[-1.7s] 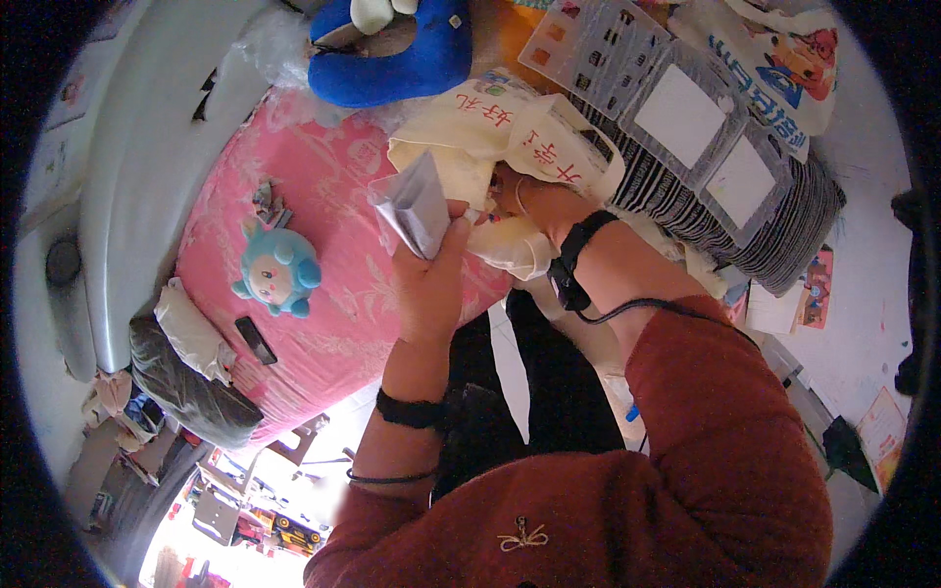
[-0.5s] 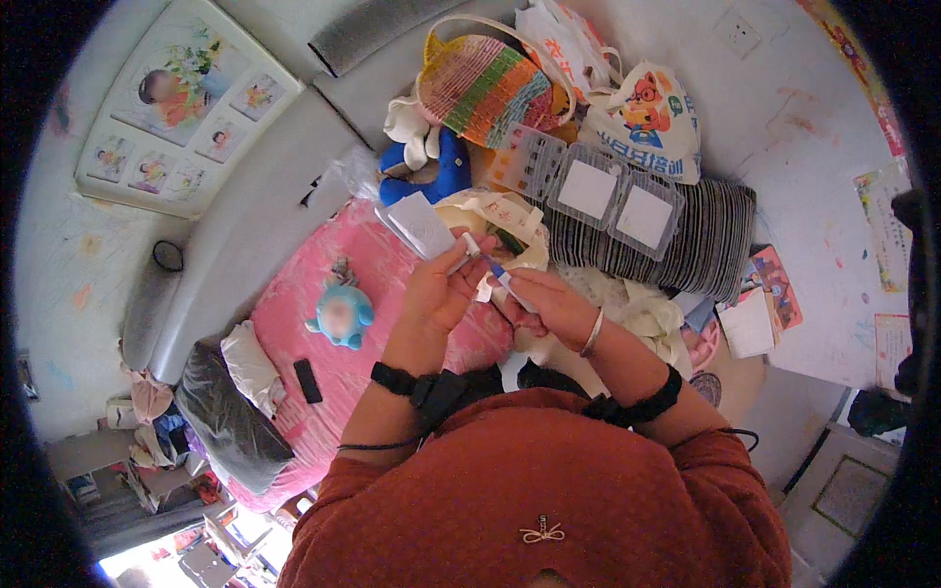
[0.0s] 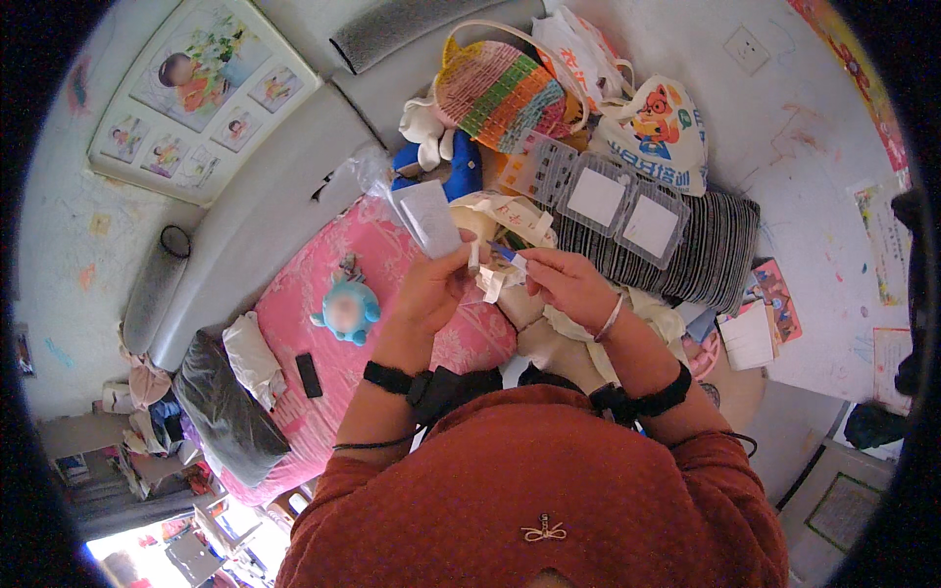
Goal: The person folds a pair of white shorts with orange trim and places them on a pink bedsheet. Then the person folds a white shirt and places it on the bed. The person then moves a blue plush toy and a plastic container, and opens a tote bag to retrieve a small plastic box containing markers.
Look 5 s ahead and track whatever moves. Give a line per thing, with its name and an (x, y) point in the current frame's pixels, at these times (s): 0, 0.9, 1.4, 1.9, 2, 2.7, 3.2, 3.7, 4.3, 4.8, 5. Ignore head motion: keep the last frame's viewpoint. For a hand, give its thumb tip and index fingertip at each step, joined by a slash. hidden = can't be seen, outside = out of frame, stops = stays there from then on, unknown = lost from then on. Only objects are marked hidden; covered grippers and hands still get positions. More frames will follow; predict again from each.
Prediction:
folded white paper: (426, 218) (419, 222) (424, 224) (463, 228) (474, 233) (478, 274) (436, 259) (451, 244) (443, 246) (458, 242) (467, 240)
white marker with blue band: (516, 260) (537, 276) (524, 271) (518, 283) (516, 285) (500, 315) (521, 265) hidden hidden hidden hidden
cream tote bag with red lettering: (503, 228) (503, 228) (503, 228) (503, 228) (503, 228) (503, 228) (503, 228) (498, 239) (505, 235) (518, 235) (523, 229)
left hand: (463, 243)/(470, 235) (462, 246)/(460, 241) (466, 253)/(464, 250) (487, 258)/(491, 262) (491, 259)/(495, 262) (482, 289)/(484, 290) (458, 268)/(462, 269) (469, 256)/(472, 259) (458, 259)/(465, 254) (473, 256)/(481, 253) (480, 254)/(488, 250)
right hand: (527, 267)/(513, 259) (537, 261)/(517, 255) (533, 277)/(524, 265) (524, 290)/(523, 278) (518, 292)/(519, 280) (496, 318)/(499, 313) (532, 275)/(530, 269) (545, 256)/(555, 242) (563, 252)/(574, 265) (577, 257)/(585, 263) (562, 242)/(568, 235)

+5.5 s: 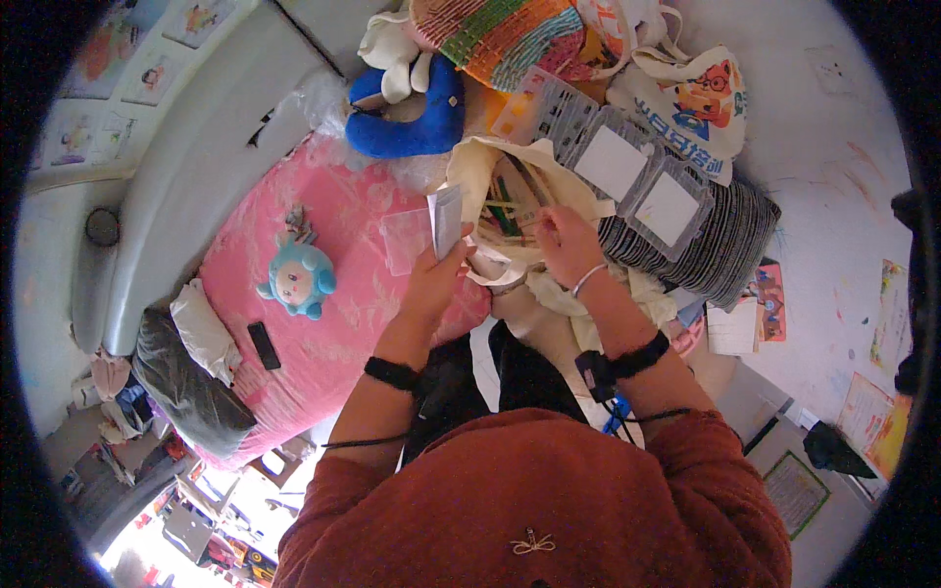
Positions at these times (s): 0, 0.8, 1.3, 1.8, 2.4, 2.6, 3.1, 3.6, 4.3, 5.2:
folded white paper: (444, 219) (430, 255) (515, 259) (568, 240) (593, 234) (593, 241) (475, 229) (480, 224) (477, 218) (464, 222)
cream tote bag with red lettering: (519, 201) (512, 204) (501, 212) (507, 208) (510, 206) (509, 207) (495, 212) (506, 218) (509, 216) (515, 224)
orange-covered workbooks: (541, 187) (541, 187) (495, 192) (522, 192) (537, 185) (537, 185) (513, 202) (487, 220) (501, 214) (521, 222)
left hand: (463, 242)/(471, 229) (453, 276)/(462, 271) (518, 280)/(517, 256) (569, 270)/(561, 232) (594, 269)/(601, 256) (591, 273)/(593, 248) (497, 255)/(496, 258) (514, 241)/(513, 239) (505, 236)/(503, 233) (496, 238)/(498, 234)
right hand: (540, 228)/(543, 216) (527, 217)/(547, 206) (546, 213)/(557, 216) (564, 211)/(572, 212) (579, 209)/(586, 209) (581, 210)/(586, 209) (574, 217)/(582, 209) (532, 261)/(532, 231) (528, 249)/(537, 227) (565, 214)/(564, 207)

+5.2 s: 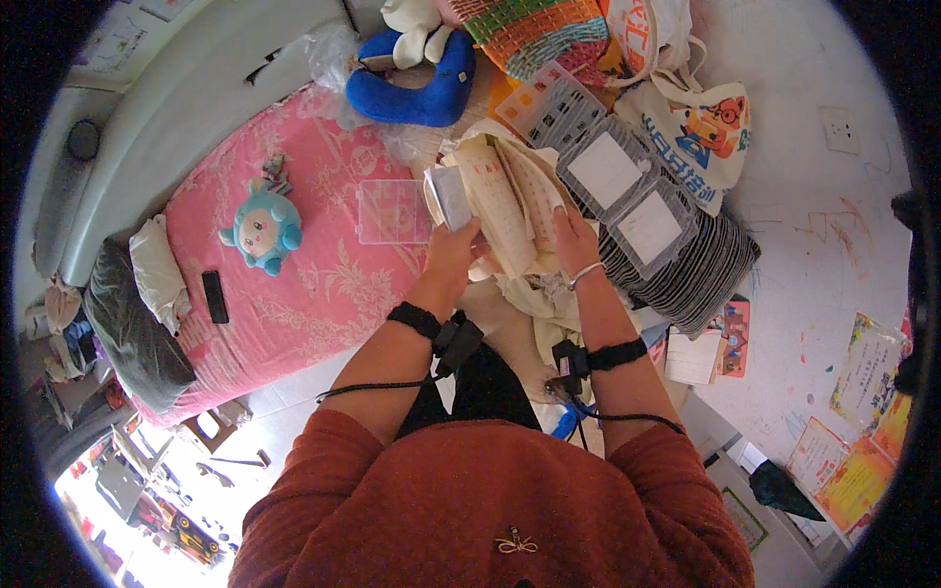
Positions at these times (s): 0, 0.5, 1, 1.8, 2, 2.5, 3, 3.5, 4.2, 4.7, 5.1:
folded white paper: (448, 197) (481, 203) (456, 189) (482, 188) (479, 190) (544, 211) (537, 231) (528, 265) (560, 166) (634, 55) (560, 278)
cream tote bag with red lettering: (503, 206) (507, 202) (502, 195) (517, 185) (517, 185) (517, 185) (515, 195) (490, 204) (479, 144) outside (534, 12)
orange-covered workbooks: (512, 203) (523, 191) (523, 191) (532, 166) (532, 166) (532, 166) (532, 166) (532, 166) (507, 88) outside hidden
left hand: (478, 219)/(480, 216) (484, 216)/(469, 205) (474, 214)/(479, 215) (484, 217)/(480, 218) (491, 226)/(490, 218) (495, 250)/(484, 223) (481, 221)/(462, 212) (456, 234)/(452, 237) (442, 71)/(447, 67) outside (380, 220)/(382, 226)
right hand: (553, 208)/(552, 203) (539, 213)/(550, 211) (556, 207)/(561, 195) (503, 221)/(507, 211) (485, 214)/(489, 210) (551, 224)/(551, 221) (561, 243)/(557, 237) (539, 254)/(542, 270) (581, 148)/(572, 140) (653, 69)/(645, 60) (575, 271)/(567, 264)

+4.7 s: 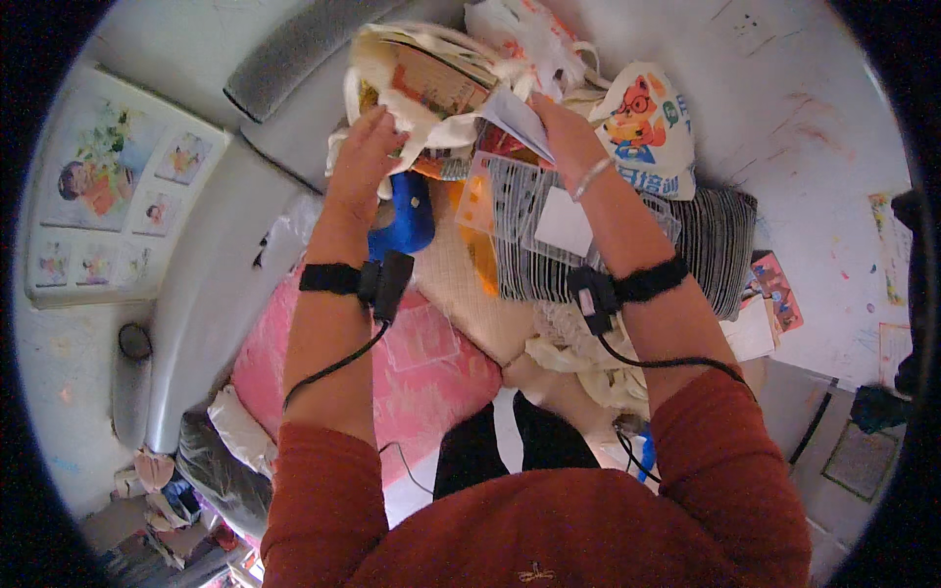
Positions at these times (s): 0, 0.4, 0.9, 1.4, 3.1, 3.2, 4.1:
folded white paper: (515, 121) (572, 335) (629, 271) (632, 294) (647, 376) (644, 374) (598, 417)
cream tote bag with red lettering: (434, 96) (435, 117) stops
clear plastic divider tray: (423, 337) (423, 337) (421, 339) (403, 330) (469, 421) (474, 419) (483, 422)
clear hinged plastic case with white labels: (595, 228) (595, 228) (597, 234) (604, 255) (587, 350) (583, 351) (564, 353)
left hand: (387, 125)/(397, 120) (406, 347)/(410, 350) (430, 362)/(432, 365) (376, 346)/(383, 345) (392, 367)/(428, 350) (395, 368)/(430, 351) (394, 398)/(436, 360)
right hand: (536, 123)/(527, 117) (582, 324)/(574, 319) (623, 268)/(612, 269) (628, 285)/(618, 287) (640, 338)/(609, 337) (637, 340)/(607, 339) (614, 375)/(624, 319)

